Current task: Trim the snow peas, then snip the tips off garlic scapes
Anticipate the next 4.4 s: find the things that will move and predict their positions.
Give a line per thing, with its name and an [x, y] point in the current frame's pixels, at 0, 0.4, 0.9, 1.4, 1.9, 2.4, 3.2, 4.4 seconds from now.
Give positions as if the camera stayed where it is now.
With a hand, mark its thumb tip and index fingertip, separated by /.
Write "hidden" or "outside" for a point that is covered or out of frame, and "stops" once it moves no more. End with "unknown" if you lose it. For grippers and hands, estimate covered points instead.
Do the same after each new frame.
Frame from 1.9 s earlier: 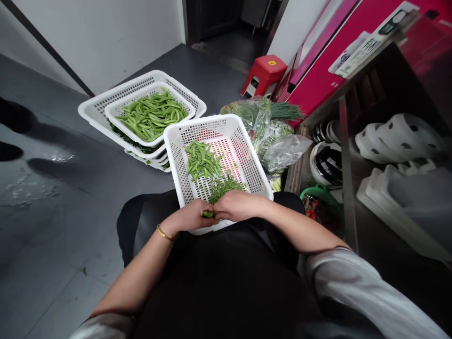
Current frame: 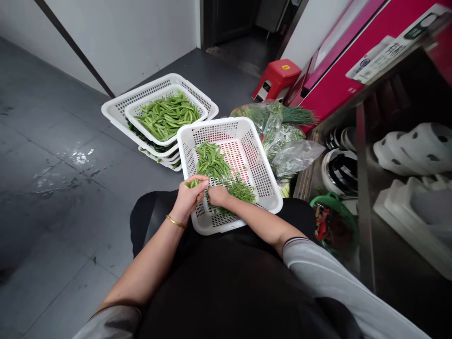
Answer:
handful of green snow peas: [194, 185] [209, 191] [216, 200] [215, 202] [198, 186] [210, 193] [196, 188] [210, 200]
left hand: [209, 181]/[207, 180] [224, 193]/[221, 194] [226, 195]/[222, 196] [227, 198]/[223, 197] [212, 183]/[205, 184] [226, 194]/[219, 196] [203, 178]/[204, 174] [223, 192]/[219, 196]
right hand: [209, 199]/[210, 197] [221, 195]/[223, 198] [227, 196]/[230, 200] [229, 192]/[229, 195] [253, 182]/[253, 186] [234, 182]/[234, 191] [217, 171]/[222, 169] [221, 189]/[221, 191]

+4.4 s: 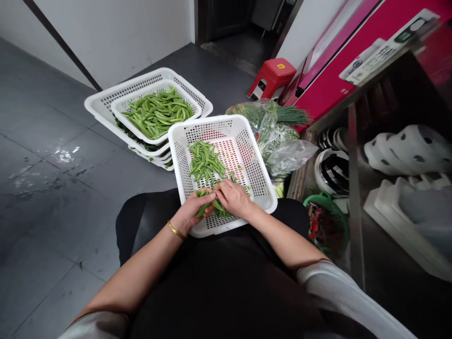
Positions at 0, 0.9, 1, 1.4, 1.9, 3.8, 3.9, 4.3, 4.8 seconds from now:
handful of green snow peas: [203, 203] [207, 199] [193, 197] [196, 196] [204, 196] [157, 120] [158, 105] hidden hidden
left hand: [217, 195]/[213, 199] [219, 204]/[215, 204] [206, 190]/[202, 194] [210, 190]/[210, 188] [219, 198]/[215, 197] [162, 107]/[160, 111] [156, 86]/[157, 93] [207, 156]/[205, 158] [220, 186]/[218, 185]
right hand: [215, 191]/[215, 193] [230, 216]/[225, 218] [234, 206]/[224, 201] [219, 161]/[220, 165] [218, 209]/[224, 210] [230, 200]/[231, 204] [227, 207]/[225, 207] [214, 163]/[214, 160] [221, 197]/[221, 203]

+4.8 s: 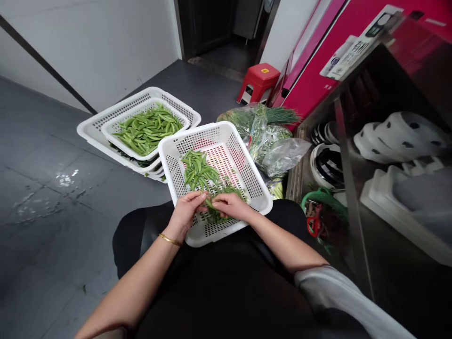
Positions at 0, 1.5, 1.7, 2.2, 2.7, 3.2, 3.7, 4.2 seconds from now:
small bunch of green snow peas: [210, 204] [206, 217] [209, 228] [207, 215] [176, 192] [184, 193] [196, 203] [184, 196]
left hand: [209, 196]/[209, 195] [214, 209]/[217, 212] [218, 224]/[218, 229] [212, 211]/[212, 221] [177, 183]/[182, 185] [199, 190]/[199, 194] [210, 204]/[207, 203] [201, 190]/[194, 195]
right hand: [212, 206]/[214, 212] [228, 201]/[229, 197] [218, 221]/[222, 222] [212, 209]/[216, 218] [224, 221]/[222, 216] [216, 182]/[218, 183] [213, 203]/[214, 200] [229, 186]/[229, 188]

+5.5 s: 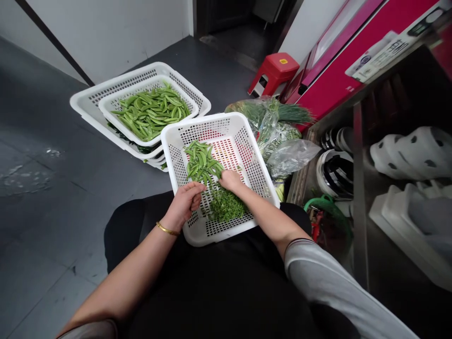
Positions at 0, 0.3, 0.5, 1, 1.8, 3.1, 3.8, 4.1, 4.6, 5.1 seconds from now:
small bunch of green snow peas: [194, 197] [194, 197] [191, 195] [200, 196] [192, 190] [187, 190] [189, 195] [196, 198] [201, 197] [208, 202]
left hand: [206, 188]/[205, 190] [206, 188]/[204, 191] [201, 186]/[199, 188] [216, 196]/[214, 199] [205, 185]/[205, 187] [188, 177]/[192, 183] [191, 179]/[195, 186] [206, 188]/[207, 187] [215, 195]/[215, 198] [217, 201]/[214, 200]
right hand: [221, 179]/[222, 178] [225, 183]/[226, 183] [220, 179]/[222, 178] [217, 196]/[217, 194] [243, 188]/[243, 186] [216, 203]/[222, 212] [230, 219]/[234, 214] [226, 170]/[225, 167] [216, 210]/[219, 210] [225, 195]/[226, 198]

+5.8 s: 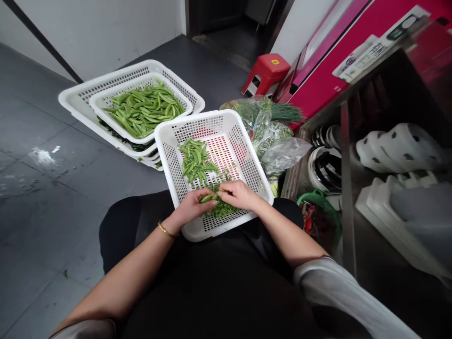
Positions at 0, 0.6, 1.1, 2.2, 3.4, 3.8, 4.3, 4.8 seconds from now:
small bunch of green snow peas: [206, 198] [196, 197] [189, 189] [203, 202] [188, 190] [199, 190] [201, 205] [205, 200]
left hand: [218, 204]/[215, 203] [202, 185]/[202, 188] [203, 183]/[200, 187] [213, 202]/[215, 201] [204, 183]/[202, 183] [214, 192]/[209, 186] [214, 204]/[218, 199] [216, 208]/[217, 204]
right hand: [219, 193]/[227, 199] [219, 194]/[221, 200] [214, 169]/[215, 168] [231, 190]/[231, 185] [218, 170]/[219, 170] [212, 192]/[213, 191] [220, 201]/[224, 209] [219, 206]/[225, 209]

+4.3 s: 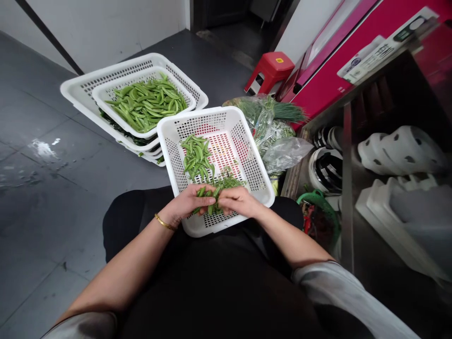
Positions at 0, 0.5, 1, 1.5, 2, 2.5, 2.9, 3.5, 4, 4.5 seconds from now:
small bunch of green snow peas: [204, 201] [207, 196] [179, 181] [189, 186] [204, 199] [204, 201] [183, 182] [199, 186] [204, 201] [214, 206]
left hand: [217, 200]/[221, 195] [219, 204]/[220, 200] [183, 169]/[182, 173] [203, 177]/[199, 179] [218, 193]/[212, 193] [220, 198]/[215, 199] [191, 170]/[190, 172] [214, 183]/[209, 184] [219, 199]/[218, 198] [225, 213]/[222, 213]
right hand: [223, 197]/[226, 205] [222, 202]/[227, 205] [222, 199]/[221, 204] [213, 164]/[214, 164] [212, 209]/[212, 213] [219, 196]/[221, 197] [217, 194]/[229, 196] [219, 189]/[220, 187] [232, 190]/[235, 193] [224, 208]/[230, 212]

